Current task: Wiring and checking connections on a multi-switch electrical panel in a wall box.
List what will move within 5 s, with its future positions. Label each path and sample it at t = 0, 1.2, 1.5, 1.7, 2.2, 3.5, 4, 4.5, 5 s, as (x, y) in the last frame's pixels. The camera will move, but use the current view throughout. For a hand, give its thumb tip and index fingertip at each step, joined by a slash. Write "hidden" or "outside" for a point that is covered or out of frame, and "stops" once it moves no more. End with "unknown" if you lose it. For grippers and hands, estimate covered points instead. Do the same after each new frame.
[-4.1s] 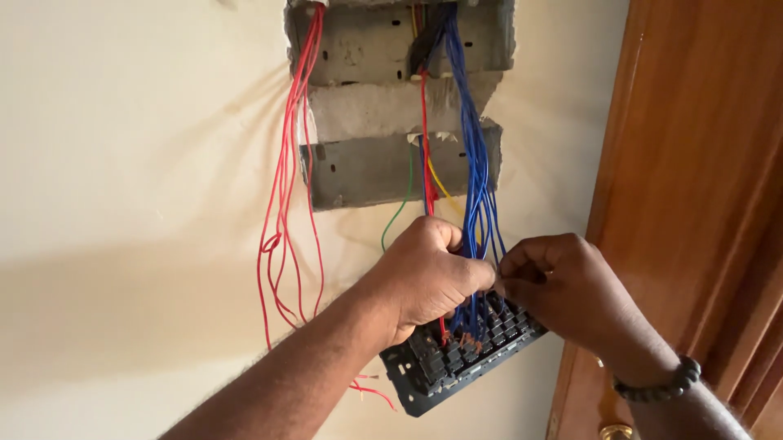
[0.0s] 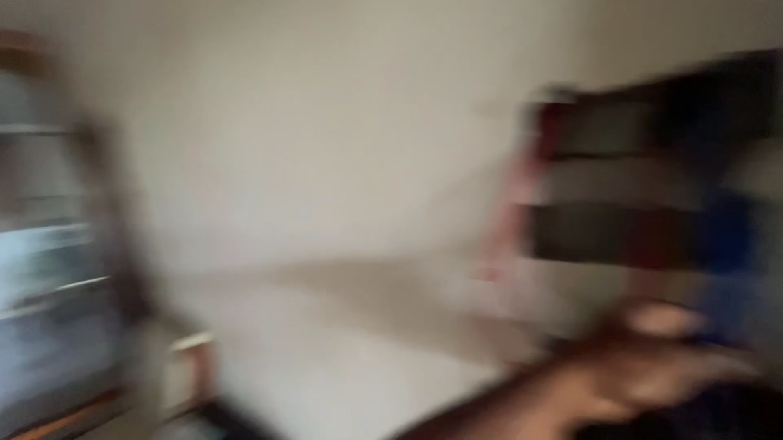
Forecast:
bundle of blue wires: (724, 251) outside outside outside hidden outside outside outside outside

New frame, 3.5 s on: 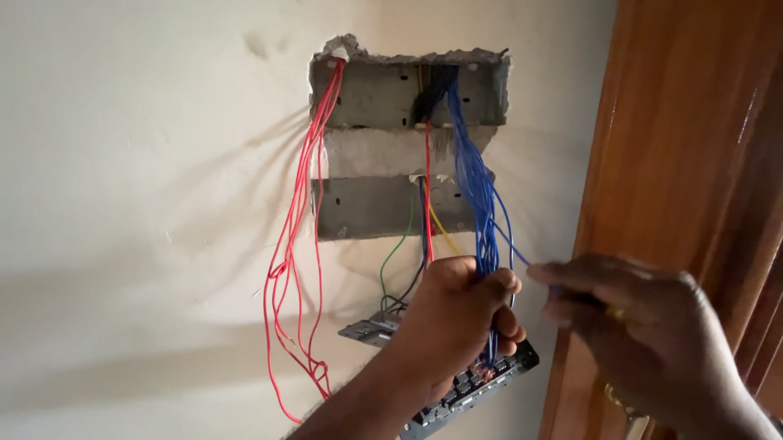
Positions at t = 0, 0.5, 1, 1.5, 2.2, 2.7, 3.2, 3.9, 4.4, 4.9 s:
bundle of blue wires: (483, 220) (479, 221) (476, 222) (477, 222) (477, 220) (474, 222) (469, 221) (461, 222) (473, 218) (469, 218)
yellow tester screwdriver: (618, 314) (610, 302) (559, 403) (563, 428) (560, 395) (562, 387) (559, 388) (571, 391) (570, 356) (547, 394)
black multi-switch panel: (475, 385) (475, 385) (475, 385) (475, 385) (475, 385) (475, 385) (475, 385) (468, 367) (475, 354) (468, 354)
left hand: (512, 277)/(513, 300) (495, 274)/(502, 297) (497, 274)/(507, 293) (491, 274)/(498, 294) (494, 278)/(493, 297) (490, 290)/(458, 305) (482, 292)/(455, 297) (471, 297)/(446, 300) (493, 294)/(484, 283) (489, 289)/(484, 296)
right hand: (555, 312)/(534, 280) (554, 277)/(552, 280) (507, 319)/(510, 324) (514, 353)/(512, 343) (501, 327)/(498, 324) (493, 322)/(506, 328) (489, 326)/(499, 329) (490, 327)/(498, 327) (515, 352)/(512, 347) (505, 317)/(502, 330)

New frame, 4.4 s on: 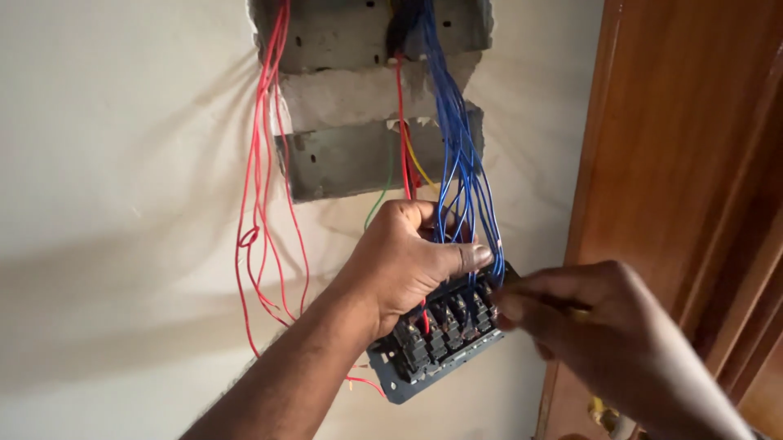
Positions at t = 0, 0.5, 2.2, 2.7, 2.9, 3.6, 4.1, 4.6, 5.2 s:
bundle of blue wires: (460, 169) (458, 169) (462, 173) (492, 178) (473, 176) (467, 178) (459, 168) stops
yellow tester screwdriver: (577, 314) (552, 356) hidden hidden hidden hidden (555, 354) (560, 359) (550, 355)
black multi-switch panel: (443, 336) (442, 335) (434, 344) (460, 347) (462, 342) (444, 347) (440, 335) stops
left hand: (486, 254)/(477, 242) (483, 248)/(477, 257) (480, 261)/(463, 262) (505, 265)/(481, 262) (495, 266)/(474, 275) (472, 266)/(465, 267) (451, 244)/(453, 248) (455, 242)/(453, 248) (458, 246)/(460, 250)
right hand: (516, 313)/(514, 307) (505, 276)/(502, 290) (493, 296)/(514, 289) (531, 298)/(519, 283) unknown

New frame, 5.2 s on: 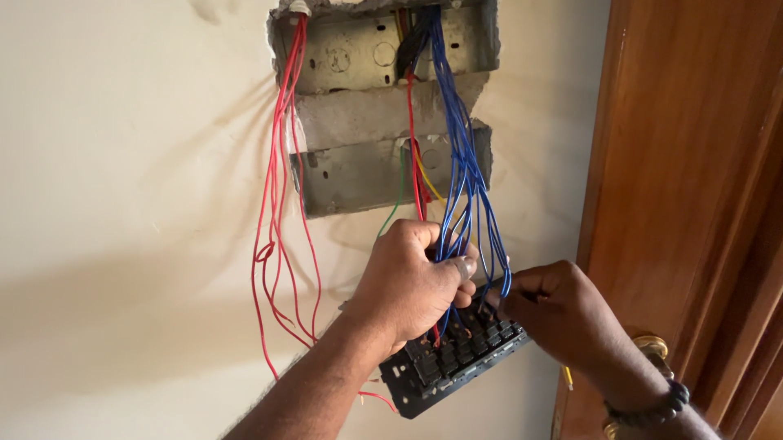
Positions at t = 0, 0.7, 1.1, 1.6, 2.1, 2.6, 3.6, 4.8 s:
yellow tester screwdriver: (566, 374) (552, 389) (560, 412) (536, 373) (545, 384) (562, 382) (593, 379) (583, 364)
left hand: (470, 261)/(472, 265) (473, 259)/(473, 263) (480, 258)/(473, 272) (477, 257)/(474, 260) (484, 261)/(473, 274) (479, 274)/(477, 280) (484, 275)/(477, 276) (477, 275)/(463, 278)
right hand: (491, 298)/(504, 319) (494, 294)/(494, 320) (529, 277)/(514, 311) (511, 274)/(502, 284) (496, 285)/(500, 263) (502, 302)/(500, 278) (515, 296)/(511, 303) (499, 296)/(505, 299)

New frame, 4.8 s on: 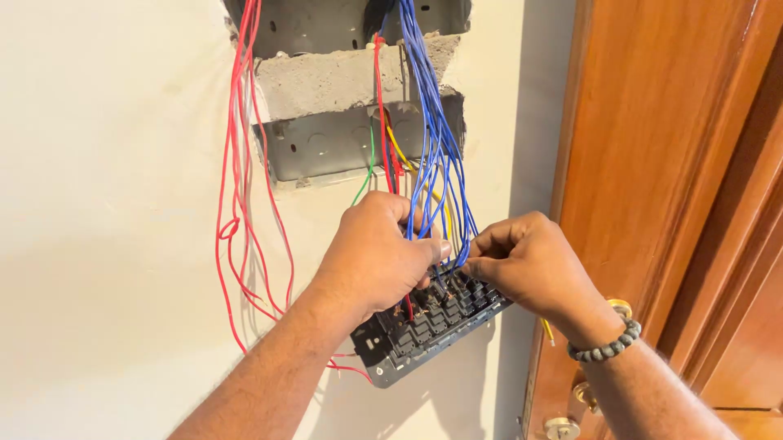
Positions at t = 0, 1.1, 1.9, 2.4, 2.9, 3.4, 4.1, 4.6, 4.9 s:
yellow tester screwdriver: (547, 329) (555, 338) (539, 339) (531, 313) (516, 305) (496, 307) (558, 352) (549, 333) (545, 329)
left hand: (444, 246)/(431, 249) (440, 244)/(435, 245) (444, 241)/(436, 246) (446, 244)/(440, 248) (450, 244)/(445, 243) (459, 240)/(457, 240) (465, 236)/(460, 234) (449, 226)/(448, 241) (446, 222)/(440, 247)
right hand: (469, 268)/(474, 270) (465, 268)/(467, 277) (477, 247)/(469, 259) (488, 240)/(483, 247) (475, 230)/(477, 243) (472, 229)/(480, 234) (489, 266)/(484, 263) (482, 263)/(488, 271) (482, 266)/(484, 266)

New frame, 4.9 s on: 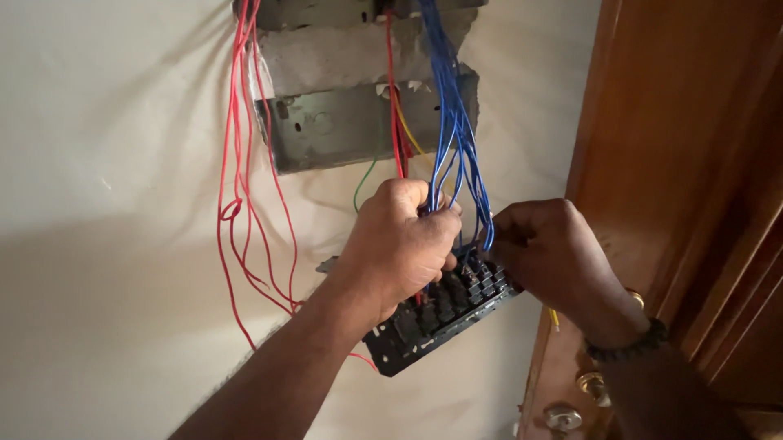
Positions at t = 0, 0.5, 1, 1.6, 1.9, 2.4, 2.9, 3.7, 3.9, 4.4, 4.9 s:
bundle of blue wires: (456, 134) (460, 138) (449, 132) (441, 129) (438, 127) (442, 126) (449, 123) (450, 127) (450, 126) (451, 128) (456, 130)
yellow tester screwdriver: (554, 318) (560, 319) (558, 322) (555, 322) (554, 322) (546, 321) (552, 303) (543, 301) (555, 312) (592, 344) (517, 336)
left hand: (458, 207)/(451, 233) (457, 216)/(455, 237) (442, 217)/(450, 228) (441, 221)/(450, 205) (441, 218)/(442, 212) (445, 215)/(442, 216) (453, 218)/(452, 213) (452, 219)/(456, 213) (457, 225)/(458, 217) (453, 224)/(457, 220) (472, 219)/(471, 229)
right hand: (491, 253)/(493, 254) (492, 256)/(501, 260) (476, 259)/(495, 262) (476, 259)/(492, 260) (473, 259)/(487, 260) (468, 245)/(472, 256) (496, 223)/(490, 227) (479, 235)/(473, 245) (490, 248)/(476, 234) (553, 225)/(551, 226) (473, 257)/(466, 261)

